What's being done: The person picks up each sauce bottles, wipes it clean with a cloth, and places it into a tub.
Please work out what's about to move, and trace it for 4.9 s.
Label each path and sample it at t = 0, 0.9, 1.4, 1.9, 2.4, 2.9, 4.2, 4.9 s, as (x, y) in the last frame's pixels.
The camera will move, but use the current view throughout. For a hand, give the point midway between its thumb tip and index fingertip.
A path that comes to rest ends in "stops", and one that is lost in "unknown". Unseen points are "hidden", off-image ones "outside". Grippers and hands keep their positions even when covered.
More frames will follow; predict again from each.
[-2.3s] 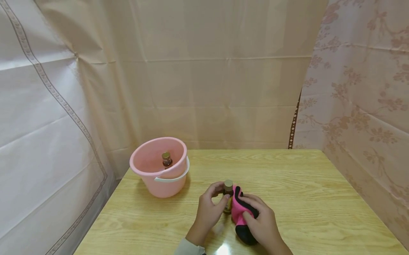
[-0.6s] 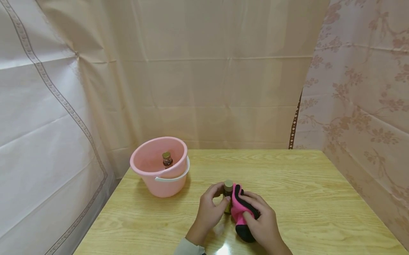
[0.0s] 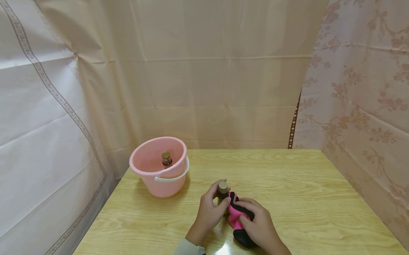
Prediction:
small sauce bottle with yellow label: (223, 198) (222, 200) (224, 199) (223, 192) (220, 176) (204, 153) (159, 137) (154, 149)
left hand: (229, 189) (228, 188) (229, 187) (229, 180) (225, 161) (209, 138) (160, 125) (154, 137)

